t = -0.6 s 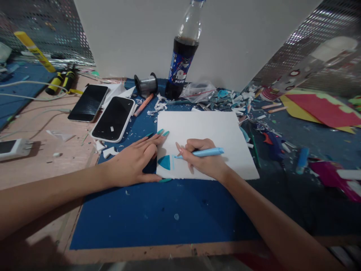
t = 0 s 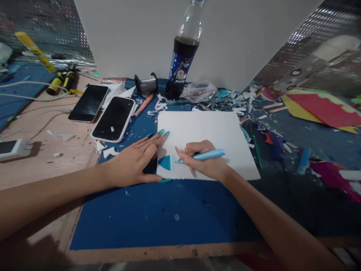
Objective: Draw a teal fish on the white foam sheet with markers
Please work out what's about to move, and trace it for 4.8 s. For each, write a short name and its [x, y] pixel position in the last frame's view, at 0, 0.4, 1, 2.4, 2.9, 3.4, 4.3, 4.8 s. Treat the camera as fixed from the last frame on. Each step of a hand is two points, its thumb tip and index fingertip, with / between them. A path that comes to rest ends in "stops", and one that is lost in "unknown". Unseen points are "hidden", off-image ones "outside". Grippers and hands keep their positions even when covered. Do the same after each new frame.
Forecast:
left hand: [161, 180]/[159, 157] [161, 179]/[161, 155] [161, 180]/[159, 158] [161, 180]/[158, 159] [161, 180]/[156, 160] [162, 181]/[154, 162] stops
right hand: [179, 153]/[199, 163] [178, 157]/[200, 165] [177, 160]/[200, 165] [176, 159]/[199, 165] [177, 154]/[198, 163] [177, 150]/[197, 160] stops

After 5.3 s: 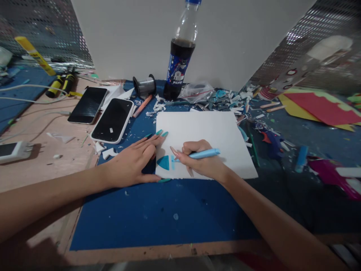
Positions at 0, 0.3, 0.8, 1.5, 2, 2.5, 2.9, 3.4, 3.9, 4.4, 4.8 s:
right hand: [175, 153]/[196, 159] [175, 156]/[196, 162] [174, 161]/[196, 166] [174, 162]/[196, 167] [177, 161]/[199, 163] [177, 157]/[198, 164] [178, 148]/[197, 159] [175, 148]/[193, 159] [176, 151]/[196, 161] [176, 151]/[197, 160] [175, 159]/[197, 163]

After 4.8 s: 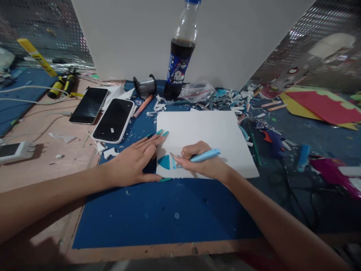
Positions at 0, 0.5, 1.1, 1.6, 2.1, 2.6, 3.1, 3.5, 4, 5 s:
light blue marker: [201, 157] [201, 156] [201, 154] [201, 153] [201, 152] [201, 153] [205, 154] [207, 153] [204, 150] [199, 148]
left hand: [162, 180]/[157, 158] [162, 180]/[155, 160] [161, 180]/[154, 161] [161, 180]/[155, 162] [162, 180]/[156, 159] [161, 180]/[158, 158] [161, 179]/[161, 154] [162, 180]/[159, 155] [157, 178]/[158, 150] [160, 182]/[152, 160]
right hand: [175, 159]/[198, 162] [176, 159]/[199, 162] [176, 154]/[198, 160] [176, 150]/[196, 159] [177, 150]/[198, 159] [177, 150]/[199, 157] [178, 151]/[200, 158] [181, 151]/[203, 160] [175, 149]/[196, 155] [172, 145]/[193, 156]

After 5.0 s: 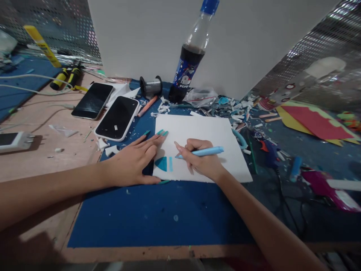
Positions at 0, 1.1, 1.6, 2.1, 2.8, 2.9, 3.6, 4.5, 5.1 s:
right hand: [175, 147]/[195, 160] [176, 148]/[194, 160] [176, 148]/[193, 160] [175, 152]/[195, 163] [176, 159]/[198, 164] [174, 160]/[197, 164] [176, 149]/[195, 159] stops

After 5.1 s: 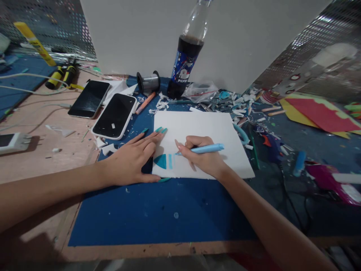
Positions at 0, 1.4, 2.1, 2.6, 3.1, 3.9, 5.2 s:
right hand: [177, 145]/[196, 155] [177, 158]/[199, 162] [174, 156]/[194, 162] [176, 151]/[196, 159] [176, 151]/[197, 157] [175, 156]/[196, 162] [176, 151]/[197, 157]

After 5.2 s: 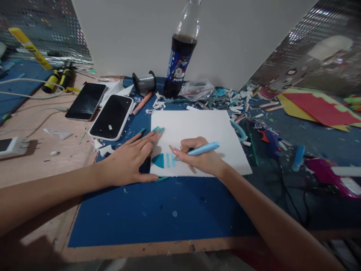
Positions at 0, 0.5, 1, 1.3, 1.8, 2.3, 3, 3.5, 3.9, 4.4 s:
right hand: [173, 150]/[194, 155] [172, 148]/[192, 154] [171, 156]/[192, 160] [170, 157]/[191, 160] [172, 160]/[193, 162] [170, 157]/[190, 160] [170, 150]/[192, 157] [171, 150]/[193, 157] [172, 144]/[194, 153] [171, 147]/[193, 157]

